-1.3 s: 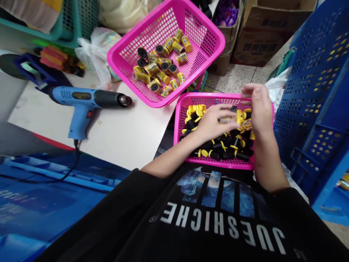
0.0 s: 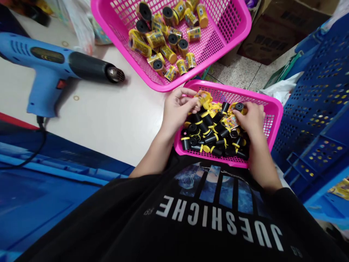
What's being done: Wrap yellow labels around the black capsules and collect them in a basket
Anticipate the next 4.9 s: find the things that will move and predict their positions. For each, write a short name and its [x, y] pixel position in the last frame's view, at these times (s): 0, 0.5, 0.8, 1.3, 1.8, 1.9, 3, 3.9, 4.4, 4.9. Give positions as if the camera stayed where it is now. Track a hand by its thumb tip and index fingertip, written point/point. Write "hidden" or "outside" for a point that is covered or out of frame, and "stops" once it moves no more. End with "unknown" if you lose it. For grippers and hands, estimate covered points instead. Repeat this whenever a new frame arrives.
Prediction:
yellow label sleeve: [200, 98] [194, 106] [196, 104] [210, 113] [225, 118] [226, 117] hidden hidden hidden hidden
black capsule with yellow cap: [239, 108] [229, 109] hidden hidden hidden hidden hidden hidden hidden hidden
black capsule with yellow cap: hidden hidden [212, 112] [225, 115] [228, 119] [229, 118] hidden hidden hidden hidden
yellow label sleeve: hidden hidden hidden hidden hidden hidden hidden [227, 110] [237, 117] [239, 119]
left hand: [199, 99]/[195, 94] [195, 100]/[191, 92] [196, 100]/[194, 97] [212, 107]/[211, 104] [237, 125]/[234, 112] [240, 125]/[236, 112] [232, 117]/[232, 114] [229, 113]/[218, 114] [235, 118]/[231, 107] [237, 120]/[236, 111]
right hand: [234, 110]/[241, 108] [218, 112]/[221, 106] [209, 117]/[208, 107] [228, 116]/[230, 108] [244, 110]/[222, 105] [243, 112]/[223, 107] [257, 110]/[260, 102] [230, 115]/[227, 114] [238, 118]/[239, 121] [244, 115]/[241, 123]

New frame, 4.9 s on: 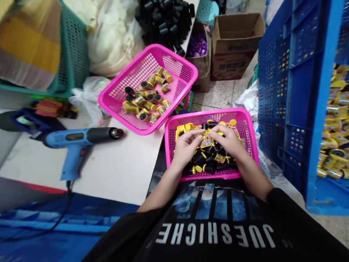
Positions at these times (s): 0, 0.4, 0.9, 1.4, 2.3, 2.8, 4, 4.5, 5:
yellow label sleeve: [206, 135] [206, 132] [197, 137] [199, 140] [203, 141] [213, 157] stops
black capsule with yellow cap: hidden [220, 125] [210, 135] [210, 137] [205, 141] [215, 157] stops
yellow label sleeve: hidden hidden hidden hidden hidden [225, 136] [176, 127] [168, 132] [183, 135]
black capsule with yellow cap: hidden hidden hidden hidden hidden hidden hidden [185, 123] [193, 132]
left hand: [204, 136]/[204, 130] [202, 134]/[202, 129] [203, 137]/[203, 129] [208, 143]/[205, 133] [207, 146]/[210, 136] [205, 147]/[210, 142] [174, 127]/[170, 120] [163, 132]/[166, 130] [180, 135]/[183, 128]
right hand: [208, 131]/[211, 137] [223, 126]/[220, 117] [212, 138]/[211, 129] [211, 142]/[209, 132] [237, 119]/[224, 121] [227, 138]/[227, 139] [183, 122]/[182, 120] [184, 130]/[184, 121] [194, 138]/[191, 125]

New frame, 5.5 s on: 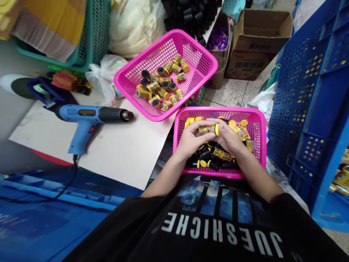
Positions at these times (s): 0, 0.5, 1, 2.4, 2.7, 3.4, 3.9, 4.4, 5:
yellow label sleeve: hidden hidden [219, 131] [193, 128] [199, 128] [207, 132] [207, 133] [183, 120] hidden
black capsule with yellow cap: hidden hidden hidden [211, 121] [210, 128] [210, 132] [210, 133] [184, 120] hidden
left hand: [216, 136]/[213, 124] [217, 138]/[215, 128] [195, 125]/[194, 114] [189, 126]/[191, 122] [196, 127]/[199, 122] [217, 137]/[215, 127] [215, 142]/[213, 126] [194, 123]/[192, 116] [209, 126]/[207, 116]
right hand: [220, 123]/[207, 121] [220, 126]/[210, 126] [224, 130]/[229, 132] [210, 124]/[212, 115] [208, 132]/[207, 121] [219, 125]/[207, 124] [227, 121]/[209, 121] [222, 118]/[222, 120] [223, 127]/[223, 119]

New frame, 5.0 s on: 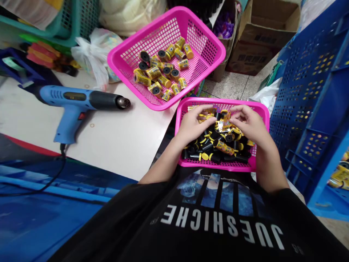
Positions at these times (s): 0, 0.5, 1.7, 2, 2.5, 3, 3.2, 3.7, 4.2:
yellow label sleeve: [225, 119] [209, 114] [209, 123] [209, 123] [213, 125] [209, 130] [208, 132] [205, 136] [205, 136]
black capsule with yellow cap: hidden hidden [214, 123] [212, 124] [215, 125] [211, 130] [210, 132] [206, 136] [206, 136]
yellow label sleeve: hidden hidden hidden hidden hidden hidden [224, 123] [214, 116] [205, 114]
left hand: [214, 118]/[213, 107] [214, 117]/[209, 101] [210, 122]/[209, 116] [219, 128]/[216, 118] [224, 131]/[221, 119] [216, 142]/[216, 131] [213, 132]/[215, 124] [219, 124]/[216, 104] [213, 119]/[209, 95]
right hand: [228, 120]/[228, 112] [215, 114]/[219, 106] [213, 130]/[213, 119] [224, 116]/[209, 114] [232, 111]/[210, 117] [225, 122]/[227, 119] [229, 125]/[227, 118] [218, 117]/[222, 110] [207, 113]/[208, 104]

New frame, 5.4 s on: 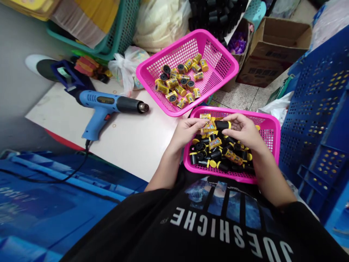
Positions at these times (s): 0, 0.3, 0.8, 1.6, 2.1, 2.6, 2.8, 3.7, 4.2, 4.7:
yellow label sleeve: [208, 127] [214, 131] [221, 132] [222, 134] [224, 136] [210, 123] [218, 128] hidden hidden hidden
black capsule with yellow cap: [222, 125] [218, 131] [225, 133] [224, 135] [227, 136] [212, 123] [221, 128] hidden hidden hidden
yellow label sleeve: hidden hidden hidden hidden hidden hidden hidden hidden [234, 131] [223, 125]
left hand: [207, 122]/[209, 121] [216, 128]/[218, 125] [232, 140]/[230, 128] [231, 142]/[228, 131] [233, 146]/[231, 131] [221, 130]/[217, 119] [225, 135]/[223, 123] [215, 138]/[213, 128] [226, 139]/[226, 133] [228, 132]/[222, 118]
right hand: [221, 133]/[223, 121] [219, 139]/[220, 126] [236, 130]/[221, 124] [236, 135]/[223, 125] [237, 136]/[225, 128] [249, 115]/[242, 119] [233, 126]/[225, 121] [241, 130]/[242, 132] [234, 134]/[239, 138] [225, 127]/[228, 119]

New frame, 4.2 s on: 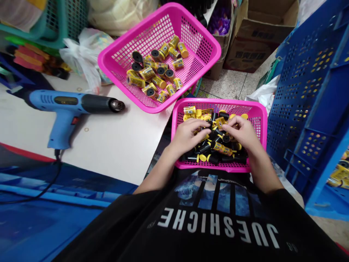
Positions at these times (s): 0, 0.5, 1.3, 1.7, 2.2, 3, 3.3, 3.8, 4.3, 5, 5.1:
yellow label sleeve: [220, 124] [207, 118] [195, 112] [193, 115] [198, 118] [201, 124] [205, 123] [205, 127] [208, 131] [210, 139] [202, 131]
black capsule with yellow cap: hidden hidden hidden hidden hidden [214, 123] [212, 122] [208, 127] [211, 132] [213, 140] [204, 132]
left hand: [211, 133]/[212, 126] [213, 126]/[205, 111] [192, 112]/[192, 108] [192, 114]/[192, 112] [196, 119]/[196, 113] [199, 121]/[201, 116] [204, 124]/[204, 115] [216, 133]/[214, 121] [218, 138]/[216, 127] [217, 145]/[218, 133] [209, 136]/[208, 126]
right hand: [220, 127]/[226, 130] [208, 121]/[212, 111] [210, 124]/[206, 126] [220, 118]/[219, 111] [213, 129]/[216, 127] [216, 127]/[215, 117] [211, 127]/[212, 117] [219, 120]/[203, 118] [221, 126]/[207, 122] [224, 138]/[211, 128] [230, 119]/[219, 119]

